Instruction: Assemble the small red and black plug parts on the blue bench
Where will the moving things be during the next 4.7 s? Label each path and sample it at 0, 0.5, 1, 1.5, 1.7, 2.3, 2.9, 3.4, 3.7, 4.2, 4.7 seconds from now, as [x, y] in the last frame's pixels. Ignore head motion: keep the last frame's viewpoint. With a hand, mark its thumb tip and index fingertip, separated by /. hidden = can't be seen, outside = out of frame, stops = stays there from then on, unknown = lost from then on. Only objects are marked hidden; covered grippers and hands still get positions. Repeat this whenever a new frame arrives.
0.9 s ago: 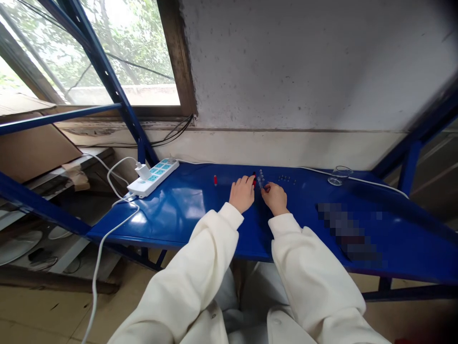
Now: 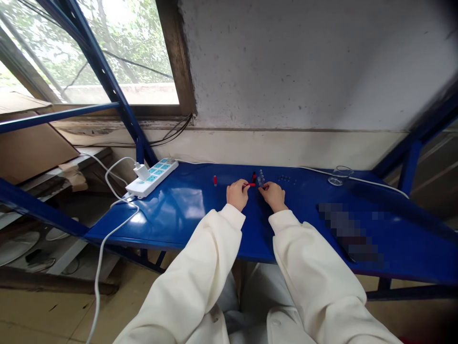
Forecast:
small red plug part: [250, 184] [252, 184] [254, 182] [253, 186] [253, 186] [251, 187] [222, 179] stops
small screwdriver with dark red handle: [265, 188] [261, 190] [260, 191] stops
left hand: [247, 186]/[248, 186] [247, 185]/[248, 184] [252, 187]/[253, 178] [252, 189]/[254, 186] [252, 189]/[254, 188] [252, 188]/[252, 188] [222, 175]/[223, 175] [219, 177]/[219, 177] [218, 177]/[219, 177] [219, 177]/[220, 176] [224, 174]/[225, 170]
right hand: [260, 188]/[263, 188] [259, 190]/[260, 192] [258, 191]/[259, 192] [256, 191]/[257, 192] stops

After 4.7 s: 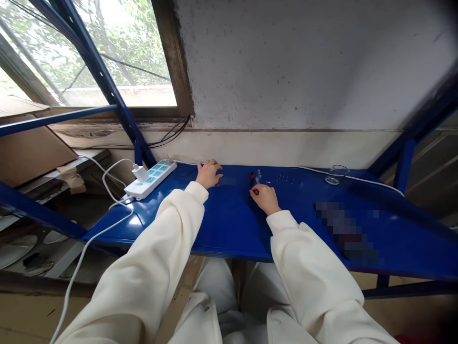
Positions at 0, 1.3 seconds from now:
left hand: [222, 174]/[223, 171] [249, 182]/[251, 183]
right hand: [252, 190]/[253, 194] [258, 186]/[261, 186]

